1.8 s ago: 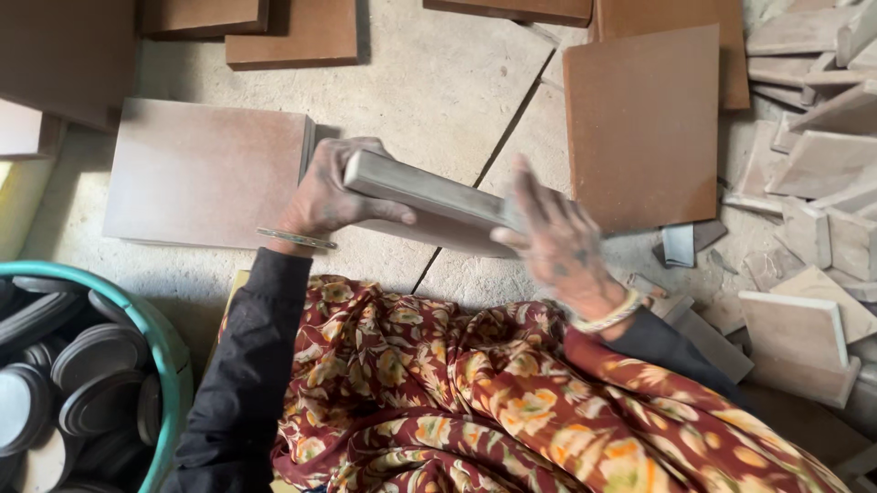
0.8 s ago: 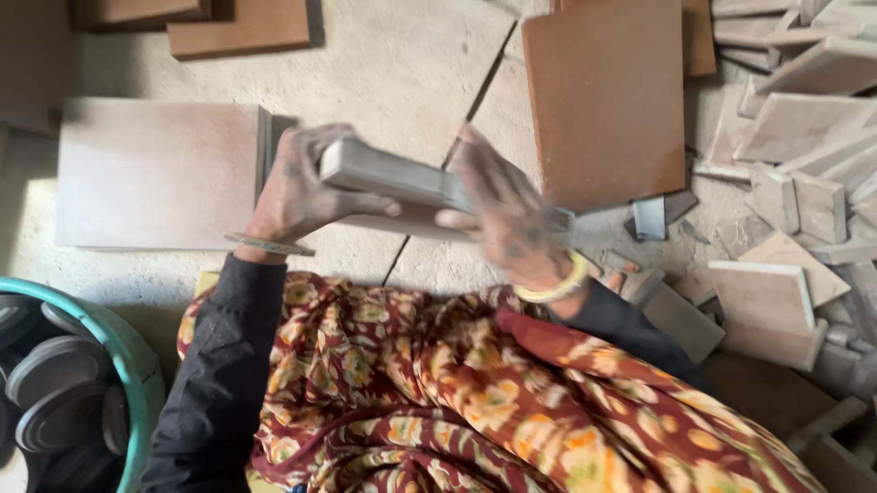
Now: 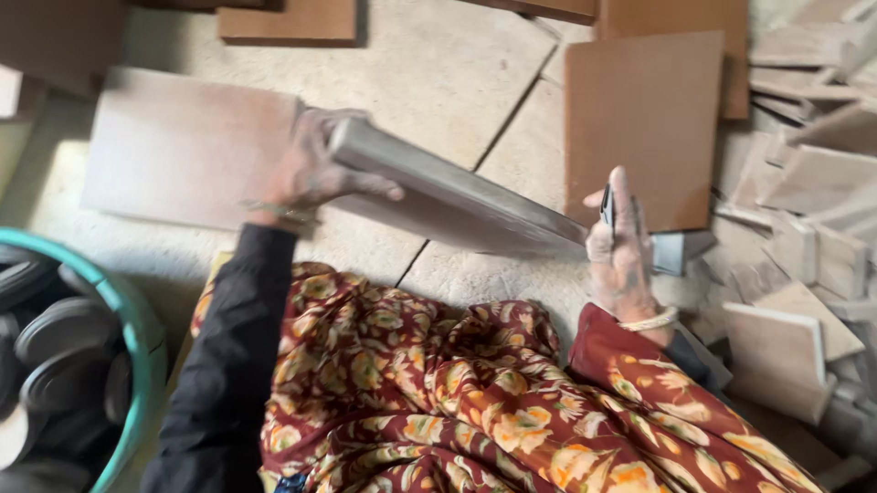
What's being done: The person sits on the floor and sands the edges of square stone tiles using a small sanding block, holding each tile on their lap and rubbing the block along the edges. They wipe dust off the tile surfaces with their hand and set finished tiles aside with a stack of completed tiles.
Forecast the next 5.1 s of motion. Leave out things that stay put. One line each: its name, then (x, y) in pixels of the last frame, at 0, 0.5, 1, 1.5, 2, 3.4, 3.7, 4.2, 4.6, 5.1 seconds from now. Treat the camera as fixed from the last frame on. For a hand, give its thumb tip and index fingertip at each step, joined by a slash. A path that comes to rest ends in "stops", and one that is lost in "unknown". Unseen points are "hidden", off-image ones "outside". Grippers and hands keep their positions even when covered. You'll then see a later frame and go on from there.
square stone tile: (452, 201) (451, 204) (445, 200) (448, 204) (448, 204) (436, 203) (431, 201) (441, 204) (413, 207) (414, 217)
folded gray sandpaper pad: (608, 208) (556, 195) (485, 202) (471, 177) (454, 167) (518, 218) (449, 190) (472, 197) (537, 247) (543, 196)
left hand: (392, 190)/(345, 116) (409, 200)/(375, 116) (424, 203)/(407, 144) (447, 208)/(440, 157) (469, 214)/(451, 162) (393, 204)/(375, 157) (418, 214)/(410, 171) (400, 218)/(371, 170) (356, 212)/(339, 183) (374, 221)/(353, 191)
right hand: (595, 230)/(616, 175) (541, 198)/(548, 170) (468, 229)/(478, 165) (460, 210)/(472, 137) (447, 207)/(463, 128) (507, 228)/(516, 176) (464, 209)/(468, 167) (485, 224)/(468, 201) (551, 245)/(551, 225) (528, 214)/(538, 181)

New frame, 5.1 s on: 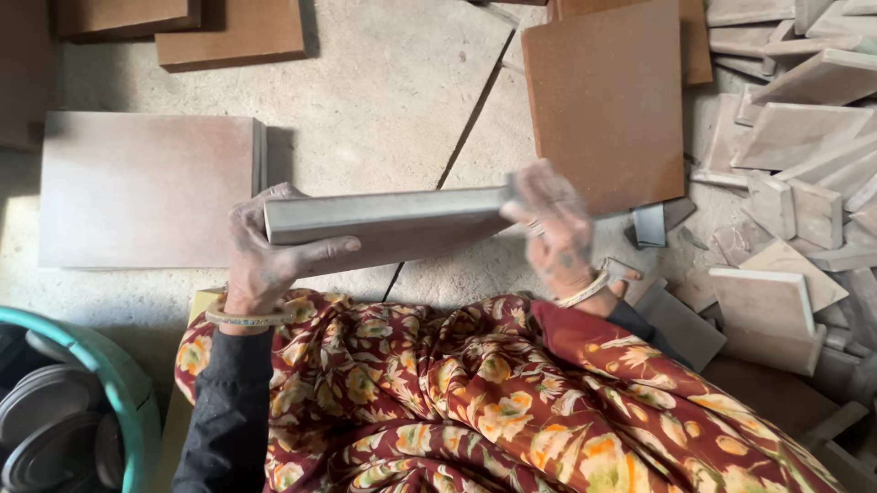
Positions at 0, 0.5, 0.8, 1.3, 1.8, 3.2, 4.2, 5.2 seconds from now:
square stone tile: (391, 229) (401, 224) (406, 225) (409, 217) (431, 211) (420, 199) (447, 211) (423, 203)
folded gray sandpaper pad: (518, 189) (532, 198) (543, 206) (531, 213) (486, 200) (490, 191) (386, 193) (514, 187)
left hand: (349, 239)/(323, 210) (361, 242)/(335, 212) (365, 247)/(341, 218) (367, 234)/(335, 193) (401, 222)/(377, 175) (407, 207)/(389, 153) (417, 209)/(388, 186) (399, 210)/(368, 171)
right hand: (505, 209)/(511, 174) (529, 214)/(531, 187) (538, 218)/(545, 191) (518, 219)/(532, 194) (483, 214)/(486, 172) (484, 185)/(483, 143) (417, 211)/(405, 182) (503, 195)/(496, 181)

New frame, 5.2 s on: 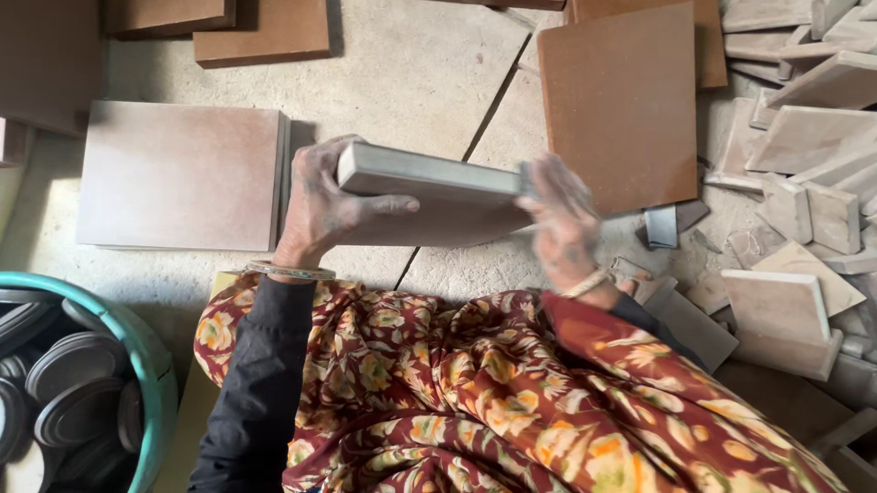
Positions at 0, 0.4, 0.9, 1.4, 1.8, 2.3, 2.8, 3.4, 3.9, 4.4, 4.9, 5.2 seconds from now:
square stone tile: (441, 196) (434, 208) (411, 216) (429, 214) (440, 204) (434, 214) (443, 214) (441, 216) (450, 216) (464, 208) (441, 209) (437, 212)
folded gray sandpaper pad: (530, 182) (503, 188) (606, 182) (523, 205) (436, 185) (427, 191) (435, 183) (430, 174) (457, 168) (485, 171) (472, 188) (463, 203)
left hand: (418, 201)/(390, 163) (395, 217)/(371, 177) (354, 230)/(314, 185) (386, 229)/(369, 196) (465, 223)/(443, 173) (459, 212)/(431, 178) (461, 211)/(435, 182) (459, 233)/(443, 183) (453, 208)/(434, 168) (490, 216)/(456, 182) (477, 214)/(442, 182) (447, 212)/(446, 185)
right hand: (520, 191)/(513, 175) (523, 186)/(507, 159) (610, 183)/(596, 176) (508, 236)/(513, 171) (425, 249)/(438, 146) (416, 245)/(440, 157) (422, 251)/(445, 139) (467, 210)/(463, 164) (479, 225)/(491, 169) (460, 213)/(490, 127) (474, 205)/(476, 141) (450, 230)/(471, 162)

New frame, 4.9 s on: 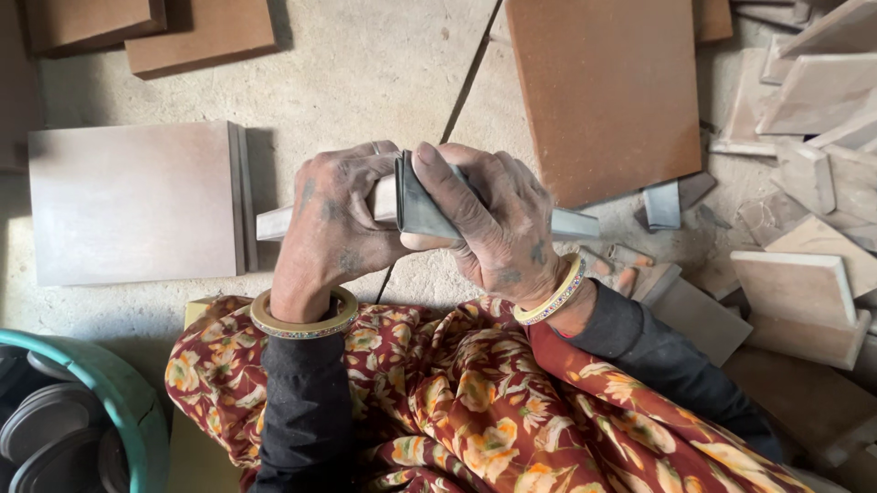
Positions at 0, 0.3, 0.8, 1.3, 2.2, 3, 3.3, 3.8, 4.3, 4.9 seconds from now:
folded gray sandpaper pad: (428, 200) (418, 219) (423, 213) (427, 214) (426, 212) (421, 199) (352, 195) (346, 184) (385, 209) (398, 206)
left hand: (445, 220)/(402, 188) (412, 221)/(406, 192) (413, 223)/(404, 185) (416, 222)/(406, 187) (416, 217)/(406, 185) (421, 224)/(407, 173) (411, 220)/(389, 192) (413, 211)/(407, 171) (413, 227)/(398, 194) (391, 229)/(378, 192)
right hand: (437, 215)/(420, 150) (412, 246)/(415, 176) (413, 232)/(413, 168) (409, 242)/(419, 167) (425, 225)/(425, 170) (416, 230)/(415, 158) (366, 228)/(347, 151) (366, 233)/(335, 144) (386, 257)/(356, 170) (394, 238)/(365, 167)

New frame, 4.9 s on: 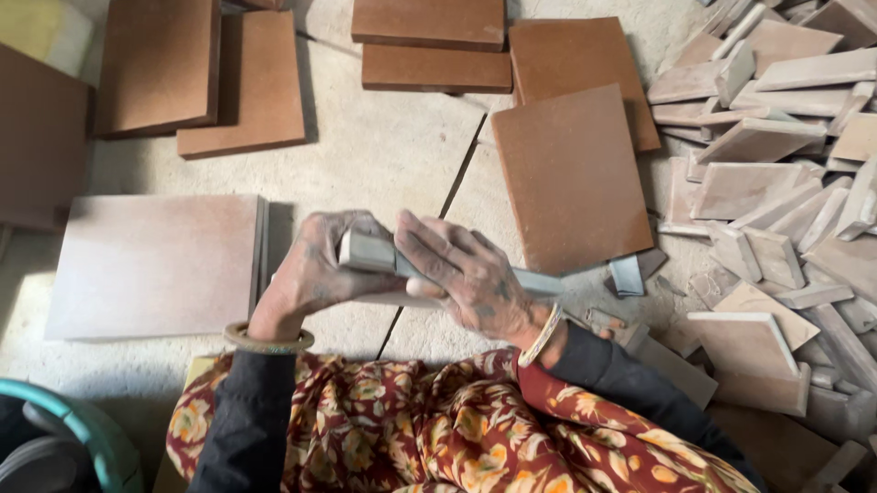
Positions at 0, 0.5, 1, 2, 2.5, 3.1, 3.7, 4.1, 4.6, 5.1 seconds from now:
square stone tile: (404, 271) (403, 269) (397, 273) (402, 272) (400, 263) (389, 269) (399, 282) (423, 260) (401, 271) (388, 280)
folded gray sandpaper pad: (410, 262) (437, 250) (450, 262) (373, 258) (410, 244) (499, 241) (525, 219) (503, 185) (440, 243) (398, 247)
left hand: (400, 283)/(390, 253) (379, 276)/(369, 236) (362, 291)/(358, 249) (377, 282)/(359, 237) (384, 265)/(367, 232) (352, 270)/(316, 217) (314, 322)/(301, 302) (358, 274)/(323, 200) (413, 273)/(406, 214) (407, 288)/(403, 238)
right hand: (403, 290)/(387, 228) (434, 281)/(419, 226) (446, 286)/(430, 238) (395, 280)/(383, 246) (422, 300)/(384, 218) (505, 256)/(496, 230) (535, 236)/(511, 211) (494, 223)/(506, 171) (442, 269)/(433, 218) (409, 281)/(387, 222)

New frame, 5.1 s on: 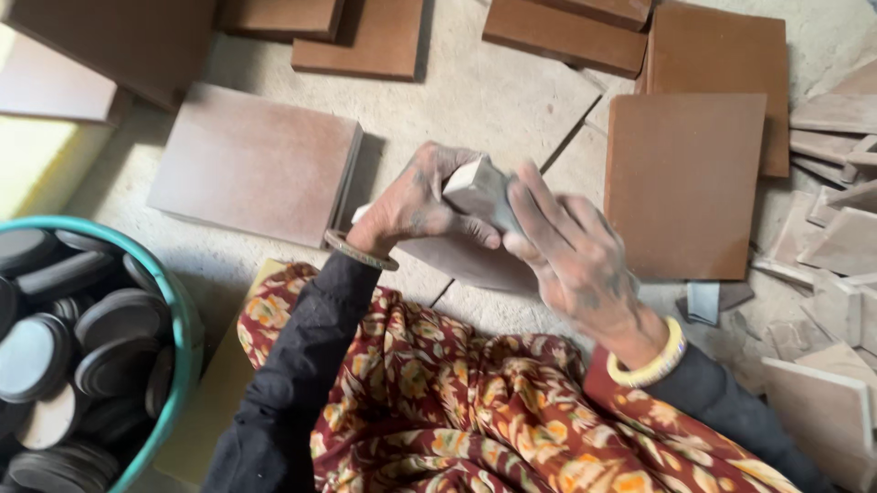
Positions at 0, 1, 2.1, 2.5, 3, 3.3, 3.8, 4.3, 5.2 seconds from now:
square stone tile: (477, 236) (462, 250) (475, 247) (444, 231) (442, 214) (453, 227) (485, 237) (481, 245) (467, 221)
folded gray sandpaper pad: (508, 204) (452, 195) (456, 212) (475, 185) (491, 178) (551, 213) (515, 207) (488, 165) (519, 194)
left hand: (494, 248)/(502, 199) (476, 240)/(476, 193) (435, 236)/(440, 182) (456, 186)/(462, 150) (462, 173)/(465, 151) (435, 180)/(441, 172) (485, 226)/(480, 172) (503, 213)/(499, 179) (466, 209)/(454, 155)
right hand: (505, 241)/(511, 175) (475, 243)/(460, 192) (472, 263)/(488, 209) (487, 222)/(502, 187) (506, 206)/(499, 172) (545, 244)/(570, 192) (565, 243)/(538, 197) (510, 221)/(510, 173) (535, 218)/(524, 178)

